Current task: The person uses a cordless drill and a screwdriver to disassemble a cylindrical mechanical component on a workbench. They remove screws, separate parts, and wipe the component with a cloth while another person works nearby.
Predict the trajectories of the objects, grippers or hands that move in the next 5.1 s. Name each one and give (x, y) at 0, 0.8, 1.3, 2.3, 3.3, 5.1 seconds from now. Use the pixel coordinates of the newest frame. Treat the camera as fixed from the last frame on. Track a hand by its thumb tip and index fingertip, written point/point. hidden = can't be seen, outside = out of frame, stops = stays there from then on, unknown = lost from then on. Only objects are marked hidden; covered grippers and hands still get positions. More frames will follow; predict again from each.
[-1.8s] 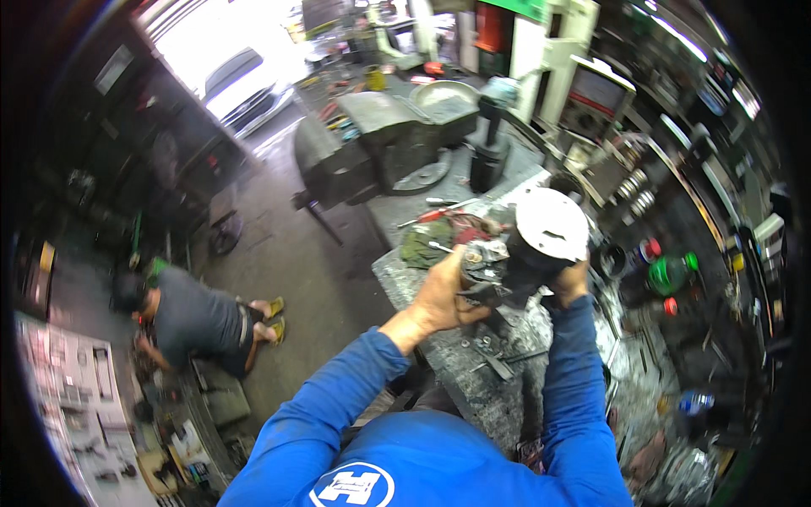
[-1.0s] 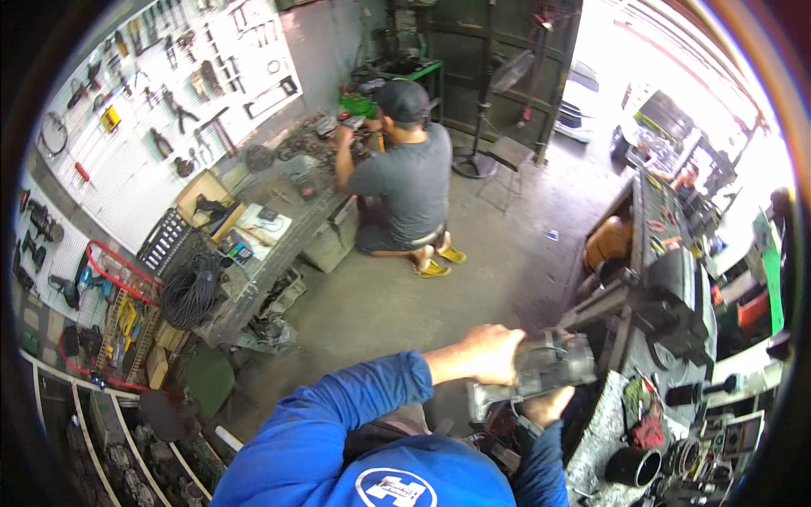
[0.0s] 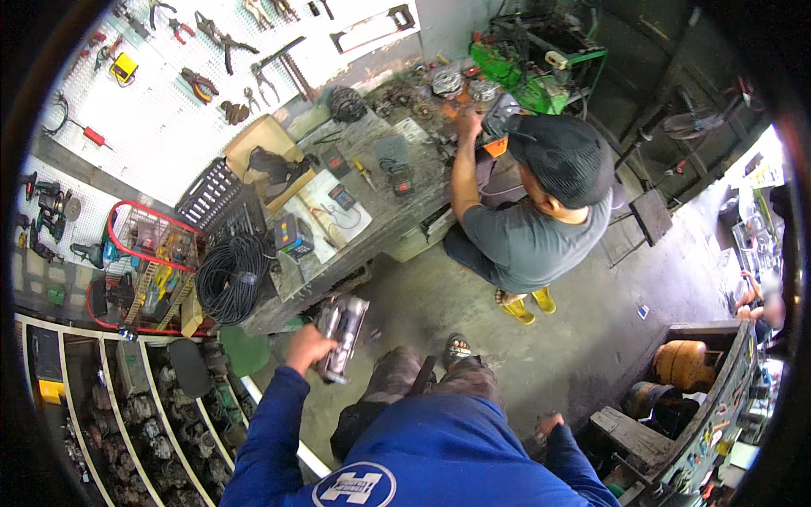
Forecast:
cylindrical metal starter motor: (340, 332) (377, 214) (381, 214) (389, 210) (388, 220) (386, 212)
black cordless drill: (394, 167) (394, 167) (394, 167) (401, 169) (362, 122) (360, 127)
left hand: (334, 347)/(318, 342) (374, 227)/(359, 224) (384, 233)/(364, 225) (391, 232)/(372, 225) (391, 242)/(373, 233) (389, 226)/(377, 219)
right hand: (536, 414)/(535, 417) (470, 416)/(473, 421) (482, 360)/(481, 366) (398, 151)/(398, 146) (362, 130)/(379, 118) (447, 427)/(447, 429)

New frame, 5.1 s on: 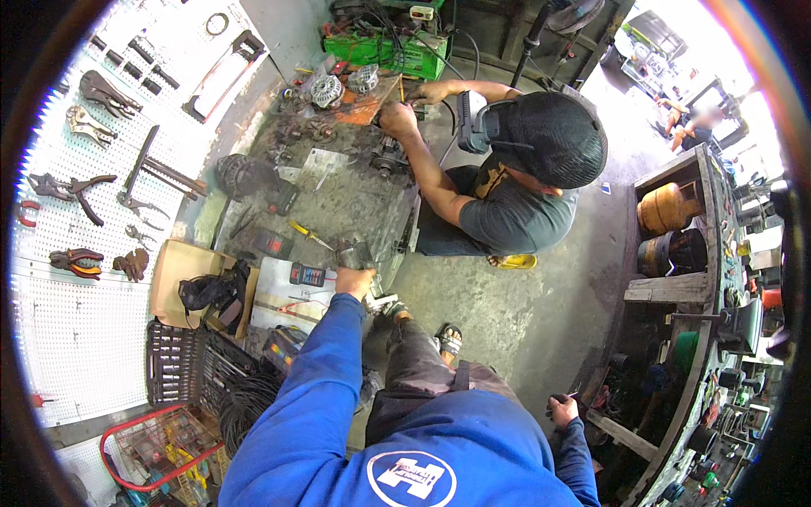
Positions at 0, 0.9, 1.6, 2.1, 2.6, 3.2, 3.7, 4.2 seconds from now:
right hand: (550, 398)/(548, 399) (541, 401)/(540, 402) (536, 408)/(535, 409) (535, 410)/(533, 410) (538, 407)/(536, 408) (542, 400)/(541, 401) (541, 400)/(540, 403) (532, 393)/(531, 394)

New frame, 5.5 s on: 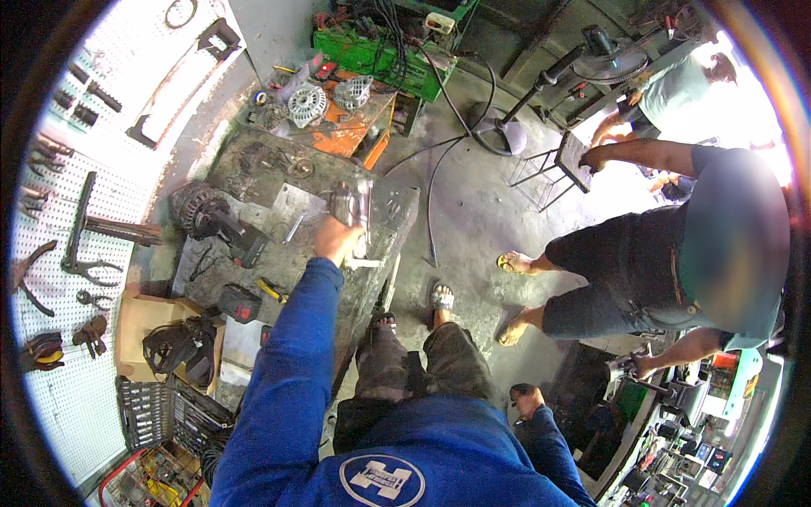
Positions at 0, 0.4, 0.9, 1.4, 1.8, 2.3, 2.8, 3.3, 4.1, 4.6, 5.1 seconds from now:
cylindrical metal starter motor: (351, 209) (356, 207) (318, 239) (298, 253) (311, 244) (337, 233) (355, 211) (358, 205) (360, 207) (354, 226) (359, 259)
jumper cable with black clamp: (432, 253) (432, 253) (432, 253) (432, 253) (434, 259) (432, 264) (399, 263) (394, 258) (387, 259) hidden hidden
left hand: (362, 231)/(354, 229) (365, 226)/(342, 224) (319, 259)/(302, 245) (286, 256)/(291, 253) (316, 252)/(298, 243) (337, 255)/(312, 237) (357, 231)/(331, 225) (361, 223)/(337, 222) (363, 227)/(339, 224) (361, 252)/(333, 238) (368, 264)/(330, 258)
right hand: (510, 399)/(511, 396) (491, 323)/(494, 324) (445, 270)/(443, 270) (432, 274)/(433, 275) (439, 266)/(432, 265) (437, 274)/(431, 273) (404, 290)/(405, 268) (404, 279)/(413, 267) (398, 276)/(397, 260) (412, 197)/(412, 196) (376, 197)/(372, 193)

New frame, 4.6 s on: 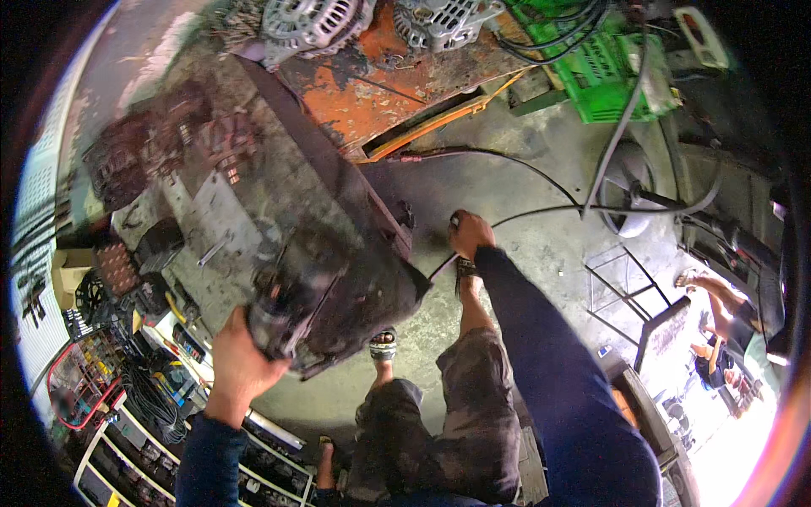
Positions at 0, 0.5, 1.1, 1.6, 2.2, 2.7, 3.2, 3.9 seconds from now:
cylindrical metal starter motor: (298, 292) (283, 344) (304, 290) (301, 285) stops
jumper cable with red clamp: (405, 157) (433, 157) (408, 178) (368, 395) (362, 298) (348, 297) (347, 284) (316, 297)
left hand: (281, 352)/(251, 310) (274, 388)/(233, 345) (291, 358)/(257, 312) (295, 327)/(257, 282) (296, 310)/(260, 295) (302, 312)/(263, 295) stops
right hand: (450, 228)/(455, 221) (421, 167)/(421, 156) (433, 203)/(431, 174) (447, 331)/(435, 286) (379, 253)/(374, 254) (369, 262)/(370, 261) (378, 246)/(371, 250) (360, 261)/(354, 275)

